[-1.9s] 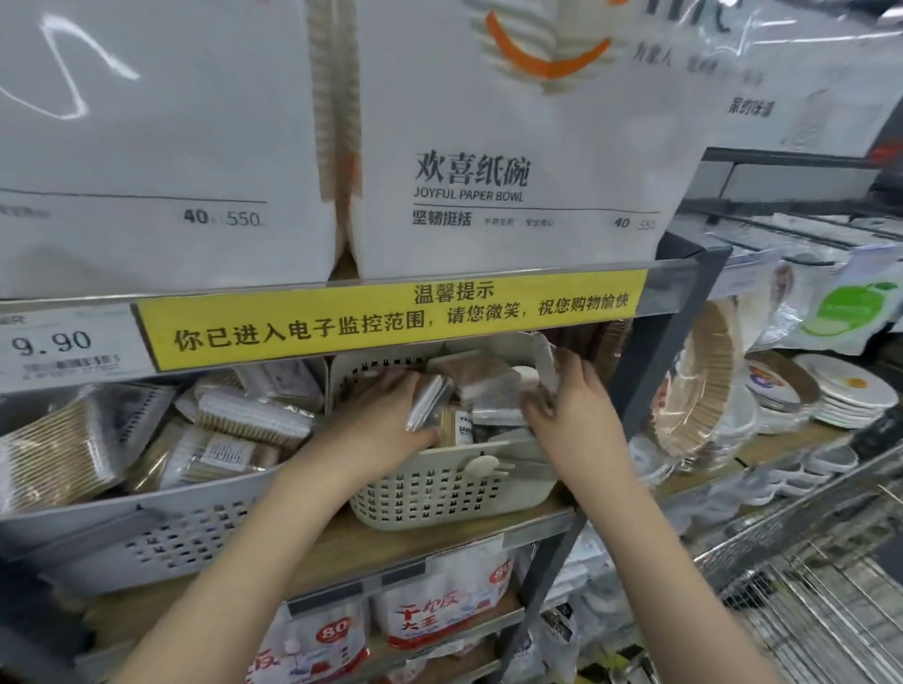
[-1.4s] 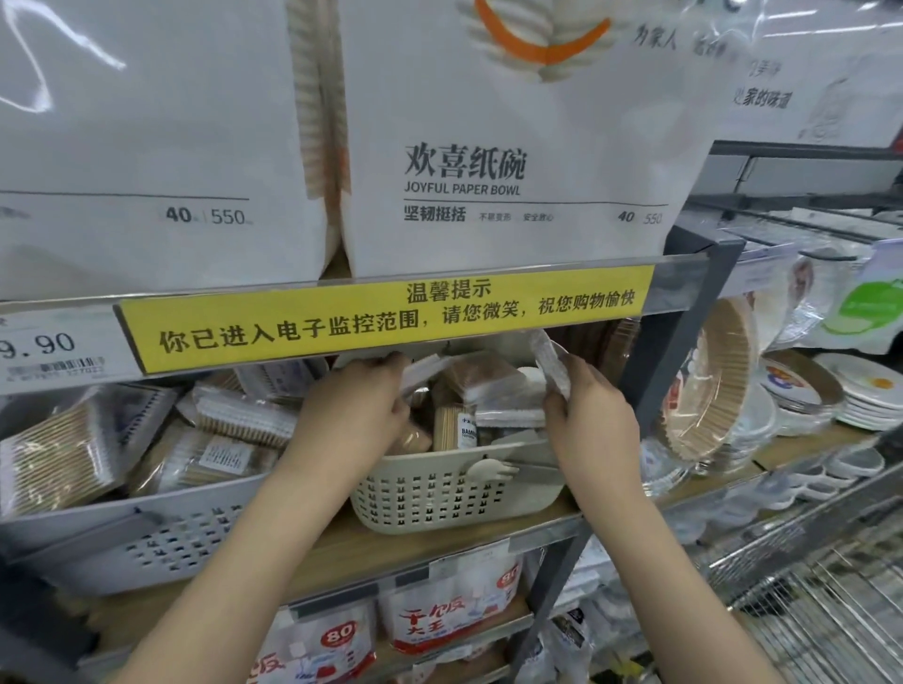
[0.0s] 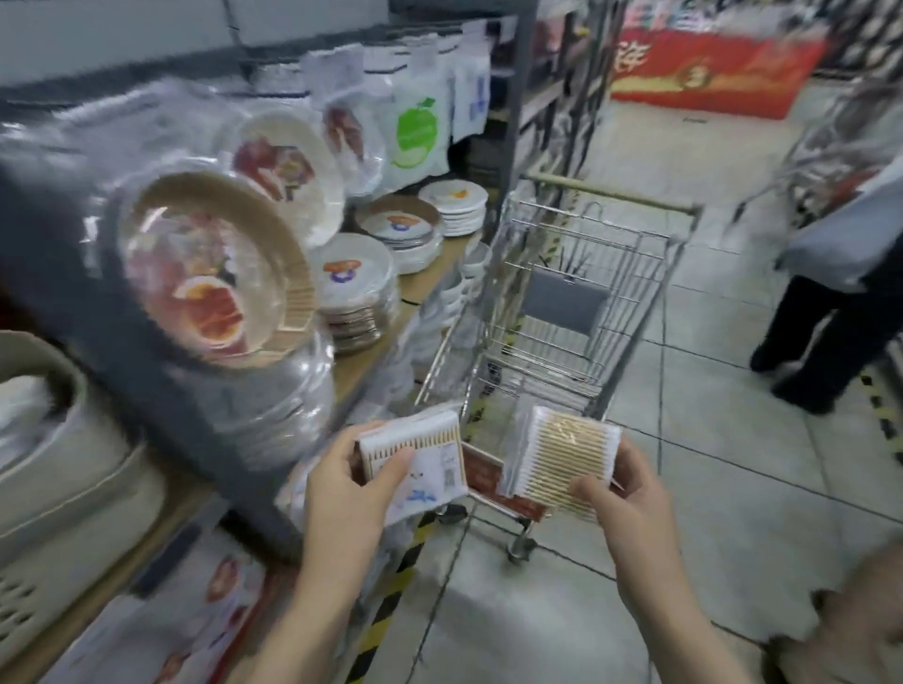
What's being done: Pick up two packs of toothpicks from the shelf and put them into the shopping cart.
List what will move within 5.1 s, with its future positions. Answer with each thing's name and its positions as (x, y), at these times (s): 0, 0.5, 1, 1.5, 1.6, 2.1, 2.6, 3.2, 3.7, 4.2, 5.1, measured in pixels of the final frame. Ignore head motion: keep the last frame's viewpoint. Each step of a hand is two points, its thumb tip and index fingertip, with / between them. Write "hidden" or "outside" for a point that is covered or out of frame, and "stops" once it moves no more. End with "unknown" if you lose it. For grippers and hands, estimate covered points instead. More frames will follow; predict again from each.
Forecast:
flat toothpick pack: (413, 463) (496, 401) (480, 385) (487, 446) (487, 453) (493, 477) stops
flat toothpick pack: (564, 460) (616, 448) (551, 410) (530, 468) (528, 472) (525, 497) (525, 491) stops
left hand: (407, 451)/(401, 430) (487, 397)/(489, 384) (475, 387)/(475, 381) (483, 445)/(481, 444) (483, 453)/(481, 451) (487, 472)/(486, 469) (489, 468)/(483, 463) (475, 471)/(485, 469) (473, 439)/(473, 444) (466, 365)/(472, 357) outside/(121, 656)
right hand: (573, 480)/(577, 437) (618, 464)/(625, 442) (550, 424)/(565, 417) (535, 470)/(538, 472) (534, 476)/(539, 478) (539, 501)/(542, 507) (546, 501)/(542, 502) (528, 495)/(532, 505) (531, 465)/(531, 473) (535, 406)/(532, 402) (326, 515)/(292, 497)

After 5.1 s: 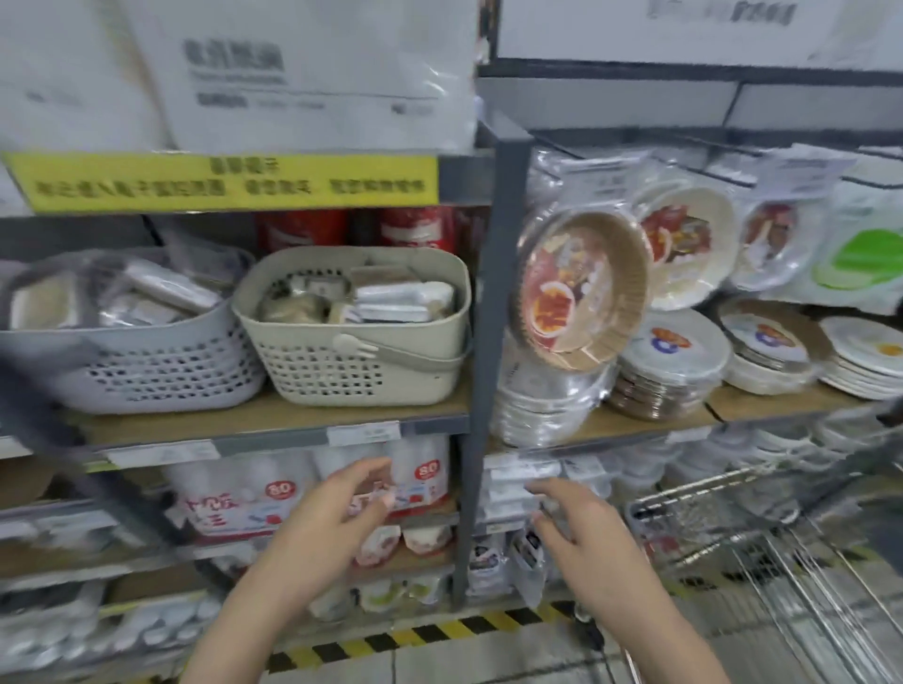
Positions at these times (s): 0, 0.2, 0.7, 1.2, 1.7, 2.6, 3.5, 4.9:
flat toothpick pack: (387, 286) (387, 286) (386, 284) (386, 284) (362, 277) (288, 257) (773, 539) (680, 654)
flat toothpick pack: (388, 312) (388, 312) (388, 312) (389, 310) (393, 307) (438, 333) outside outside
left hand: (386, 484)/(392, 447) (317, 406)/(332, 370) (349, 274)/(378, 251) (357, 284)/(391, 262) (335, 251)/(333, 244) (307, 302)/(291, 262) (750, 543)/(763, 540) (667, 638)/(673, 636)
right hand: (521, 489)/(511, 459) (441, 408)/(436, 379) (410, 281)/(422, 271) (404, 312)/(410, 294) (382, 323)/(407, 291) (452, 362)/(461, 331) outside outside

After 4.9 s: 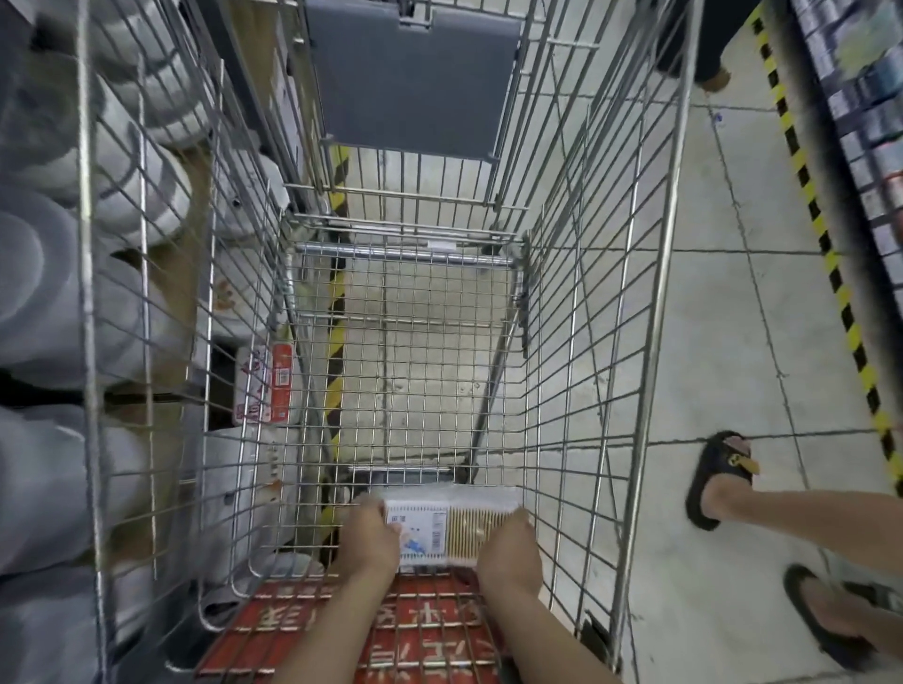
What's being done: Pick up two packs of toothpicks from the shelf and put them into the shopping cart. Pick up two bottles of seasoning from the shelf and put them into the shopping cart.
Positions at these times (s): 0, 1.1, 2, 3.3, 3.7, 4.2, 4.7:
flat toothpick pack: (416, 529) (417, 534) (429, 614) stops
flat toothpick pack: (477, 527) (484, 531) (509, 596) stops
left hand: (393, 522)/(393, 522) (394, 535)/(388, 525) (279, 583)/(284, 547) unknown
right hand: (511, 537)/(521, 509) (491, 547)/(504, 522) (518, 603)/(511, 558) unknown

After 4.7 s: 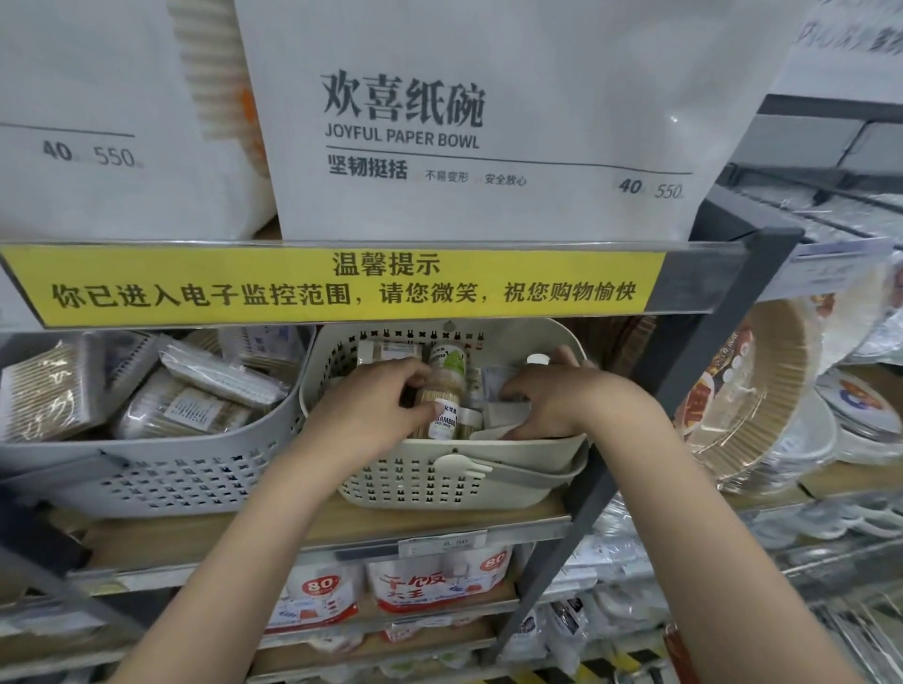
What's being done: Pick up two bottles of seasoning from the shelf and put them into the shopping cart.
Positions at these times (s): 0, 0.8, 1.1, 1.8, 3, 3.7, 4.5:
white twin-cap container: (501, 395) (513, 417) (495, 399) (416, 352) outside outside outside
white twin-cap container: hidden hidden (549, 413) (509, 382) outside outside outside
left hand: (444, 403)/(438, 370) (504, 437)/(501, 414) (488, 412)/(490, 378) (407, 357)/(384, 337) outside outside outside
right hand: (492, 432)/(496, 394) (525, 389)/(509, 381) (526, 358)/(505, 370) (522, 400)/(509, 359) outside outside outside

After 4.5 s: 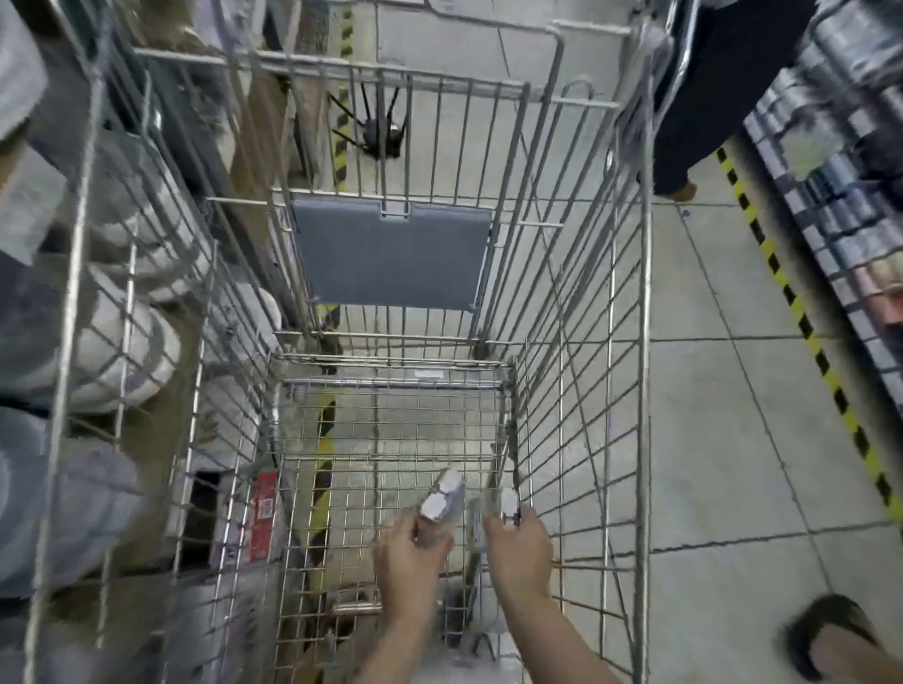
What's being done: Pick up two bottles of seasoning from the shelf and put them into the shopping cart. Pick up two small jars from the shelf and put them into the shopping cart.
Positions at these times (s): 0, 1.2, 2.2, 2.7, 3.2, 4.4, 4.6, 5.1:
white twin-cap container: (440, 505) (490, 472) stops
white twin-cap container: (508, 508) (514, 473) stops
left hand: (453, 527)/(440, 510) (486, 482)/(482, 473) outside unknown
right hand: (492, 496)/(520, 501) (497, 489)/(487, 497) (445, 676)/(448, 630) outside unknown

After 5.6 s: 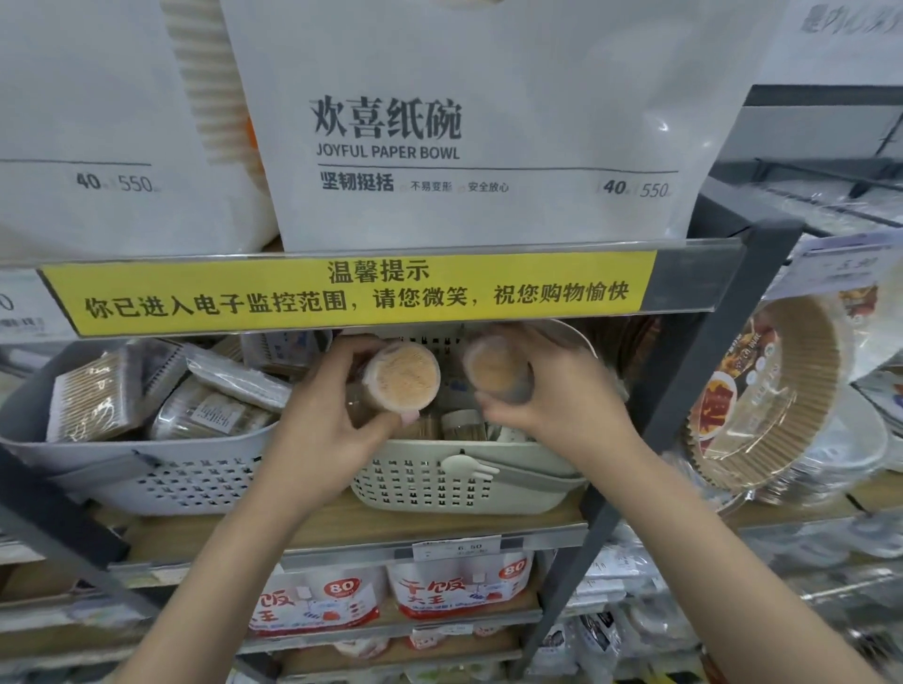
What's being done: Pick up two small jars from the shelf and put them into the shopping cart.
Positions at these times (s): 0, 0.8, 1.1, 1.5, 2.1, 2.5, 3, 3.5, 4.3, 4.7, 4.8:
small round toothpick jar: (398, 379) outside outside outside outside outside outside outside outside stops
small round toothpick jar: (497, 367) outside outside outside outside outside outside outside stops
left hand: (421, 413)/(392, 352) outside outside outside outside outside outside outside outside outside outside
right hand: (476, 394)/(486, 341) outside outside outside outside outside outside outside outside outside outside

